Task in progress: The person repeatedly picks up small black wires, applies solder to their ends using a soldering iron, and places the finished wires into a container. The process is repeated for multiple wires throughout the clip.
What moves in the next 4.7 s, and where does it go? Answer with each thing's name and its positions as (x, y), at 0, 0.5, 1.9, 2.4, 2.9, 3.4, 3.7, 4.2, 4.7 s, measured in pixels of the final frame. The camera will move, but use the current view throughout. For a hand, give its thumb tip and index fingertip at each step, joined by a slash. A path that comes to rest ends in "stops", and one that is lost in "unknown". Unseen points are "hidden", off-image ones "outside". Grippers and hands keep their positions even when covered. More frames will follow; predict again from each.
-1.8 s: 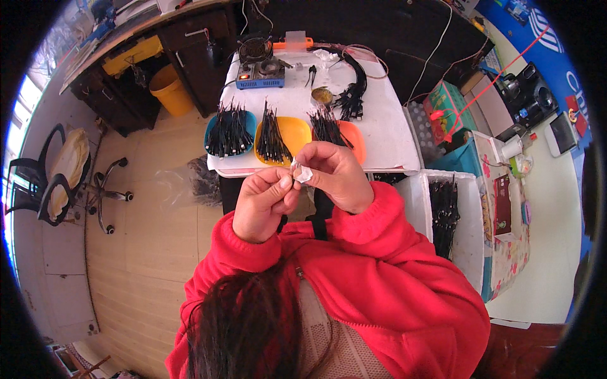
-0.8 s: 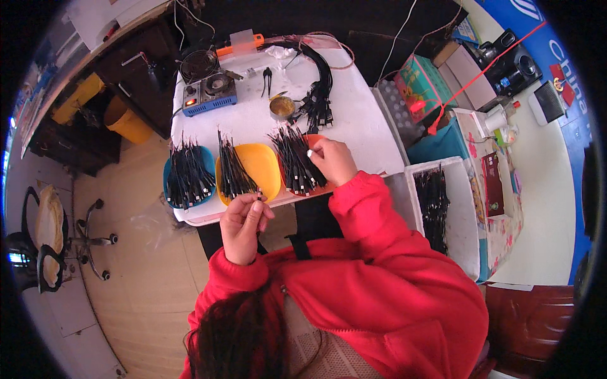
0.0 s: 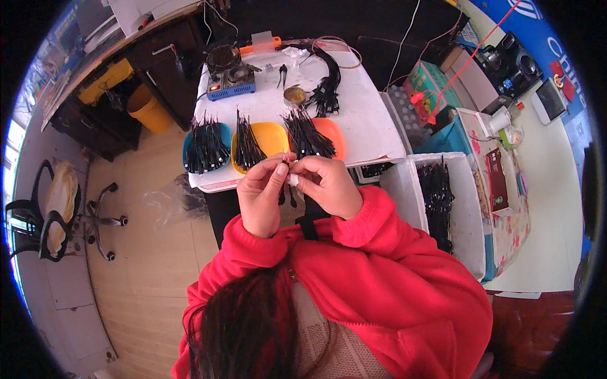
bunch of short black cables: (286, 175) (289, 172) (293, 158) (285, 157) (293, 174) (295, 157) (253, 147) (263, 173) (284, 175)
long black cable: hidden hidden hidden hidden hidden (297, 192) (261, 181) (272, 173) hidden
left hand: (282, 167)/(288, 161) (283, 168)/(288, 166) (288, 158)/(294, 156) (284, 161)/(290, 162) (290, 168)/(296, 171) (290, 131)/(299, 132) (246, 123)/(255, 120) (264, 169)/(271, 164) (281, 175)/(289, 175)
right hand: (293, 177)/(294, 173) (299, 160)/(297, 157) (298, 148)/(298, 146) (325, 108)/(325, 112) (331, 94)/(338, 99) (302, 197)/(305, 192) (286, 206)/(285, 199) (303, 141)/(299, 137) (298, 169)/(297, 164)

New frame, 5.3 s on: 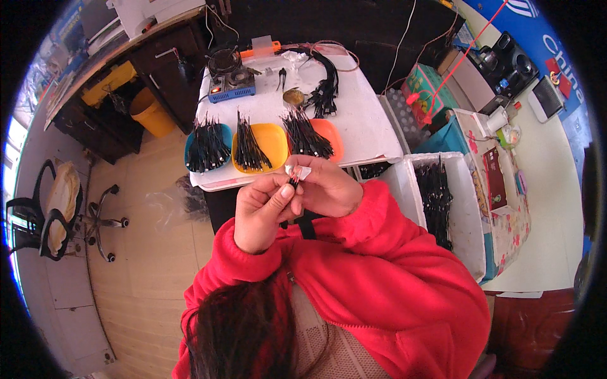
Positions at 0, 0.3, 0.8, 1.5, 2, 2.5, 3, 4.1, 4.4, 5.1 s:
bunch of short black cables: (293, 185) (290, 182) (286, 162) (295, 191) (293, 193) (290, 196) (297, 205) (297, 200) (294, 194) (291, 205)
left hand: (287, 185)/(298, 189) (284, 184)/(294, 186) (279, 165)/(292, 164) (291, 193)/(302, 194) (291, 194)/(299, 200) (284, 198)/(290, 206) (294, 209)/(297, 214) (295, 207)/(296, 210) (290, 205)/(294, 193) (287, 207)/(293, 209)
right hand: (301, 168)/(292, 171) (297, 167)/(290, 172) (288, 150)/(279, 148) (297, 181)/(293, 175) (296, 177)/(308, 189) (323, 160)/(320, 160) (309, 201)/(309, 195) (310, 200)/(307, 187) (305, 196)/(304, 192) (304, 202)/(299, 189)

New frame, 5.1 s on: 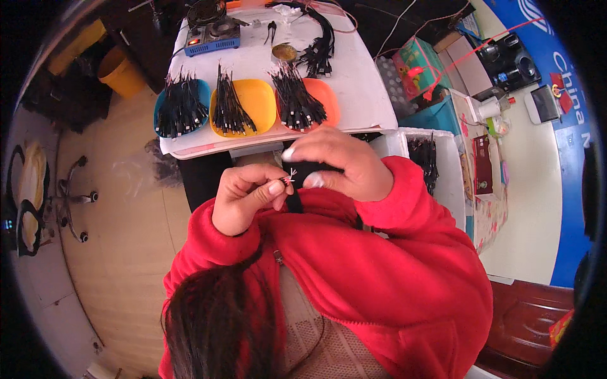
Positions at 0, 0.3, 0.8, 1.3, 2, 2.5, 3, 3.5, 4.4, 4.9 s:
bunch of short black cables: (287, 181) (291, 185) (290, 208) (291, 193) (279, 186) (291, 198) (283, 187) (280, 173) (279, 50) (278, 59)
left hand: (282, 184)/(288, 185) (282, 188)/(289, 188) (282, 210)/(288, 207) (278, 194)/(285, 190) (273, 189)/(281, 185) (283, 198)/(291, 195) (278, 190)/(285, 185) (270, 182)/(274, 171) (278, 53)/(275, 50) (280, 60)/(279, 57)
right hand: (304, 178)/(300, 162) (302, 184)/(305, 177) (309, 203)/(304, 187) (301, 184)/(296, 185) (305, 191)/(299, 180) (299, 196)/(302, 189) (298, 185)/(296, 169) (296, 168)/(297, 159) (298, 171)/(300, 167) (294, 171)/(301, 167)

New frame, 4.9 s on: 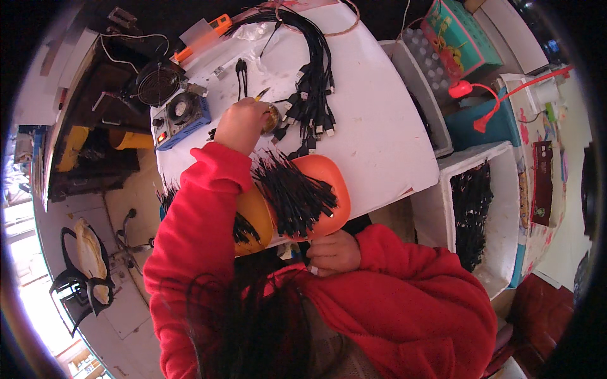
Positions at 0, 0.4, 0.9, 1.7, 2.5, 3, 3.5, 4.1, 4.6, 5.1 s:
bunch of short black cables: (264, 116) (243, 118) (169, 124) (174, 110) (449, 298) (494, 179) hidden hidden hidden hidden
left hand: (265, 117)/(264, 111) (242, 120)/(240, 116) (169, 124)/(167, 121) (174, 112)/(173, 110) (212, 330)/(192, 290) (223, 261)/(223, 251) (234, 257)/(236, 248) (172, 201)/(168, 201) (176, 208)/(174, 209) (167, 250)/(168, 242)
right hand: (310, 265)/(317, 260) (311, 264)/(317, 260) (310, 267)/(315, 261) (310, 264)/(315, 259) (428, 326)/(424, 296) (494, 189)/(495, 194) (496, 181)/(498, 172) (472, 173)/(475, 160) (230, 184)/(242, 178) (232, 179)/(242, 182)

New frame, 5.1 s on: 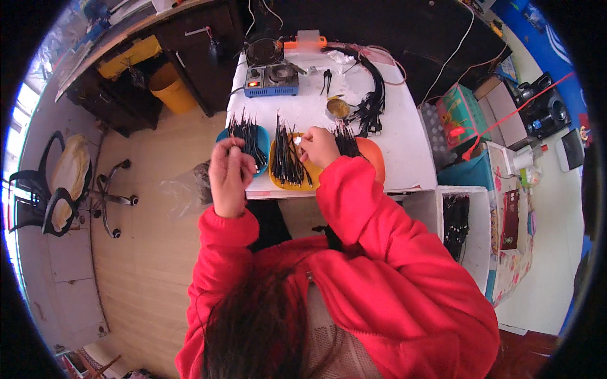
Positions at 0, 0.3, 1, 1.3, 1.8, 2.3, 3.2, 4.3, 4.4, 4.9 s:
bunch of short black cables: (235, 144) (280, 180) (318, 219) (322, 213) (324, 216) (322, 221) (325, 221) (332, 184) (326, 185) (321, 183)
short black cable: (300, 152) (320, 197) (327, 241) hidden hidden hidden hidden hidden hidden hidden
left hand: (235, 150)/(241, 144) (277, 178)/(288, 177) (311, 212)/(321, 207) (321, 214)/(327, 210) (321, 217)/(330, 216) (315, 219)/(325, 221) (320, 219)/(329, 224) (328, 188)/(337, 187) (324, 186)/(333, 186) (319, 174)/(328, 169)
right hand: (296, 139)/(301, 146) (317, 173)/(320, 176) (321, 222)/(325, 214) (335, 211)/(335, 200) (337, 214)/(336, 207) (342, 212)/(333, 208) (336, 216)/(331, 212) (363, 150)/(364, 148) (358, 151)/(360, 149) (352, 174)/(356, 173)

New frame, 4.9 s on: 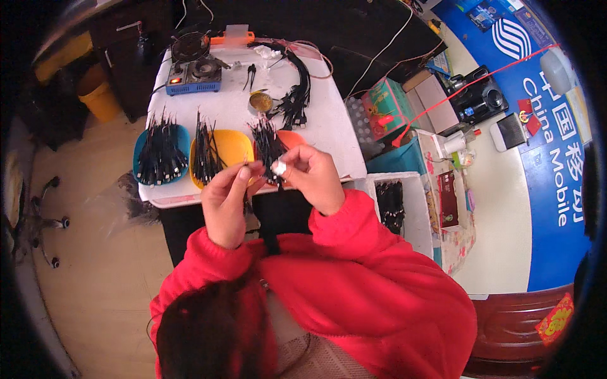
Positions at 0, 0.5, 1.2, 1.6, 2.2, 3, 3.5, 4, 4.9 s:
bunch of short black cables: (247, 180) (263, 193) (272, 200) (271, 201) (243, 195) (242, 209) (270, 204) (272, 200) (274, 205)
long black cable: hidden hidden hidden hidden (314, 106) (257, 187) (276, 203) hidden hidden
left hand: (243, 170)/(253, 165) (259, 193)/(265, 180) (267, 202)/(280, 203) (266, 201)/(274, 209) (241, 178)/(249, 186) (238, 198)/(250, 191) (268, 205)/(276, 198) (268, 201)/(281, 201) (269, 208)/(281, 208)
right hand: (279, 168)/(283, 167) (281, 191)/(283, 185) (280, 188)/(272, 185) (287, 140)/(284, 142) (323, 81)/(325, 88) (288, 192)/(278, 181) (296, 182)/(290, 173) (286, 197)/(285, 185) (291, 195)/(282, 192)

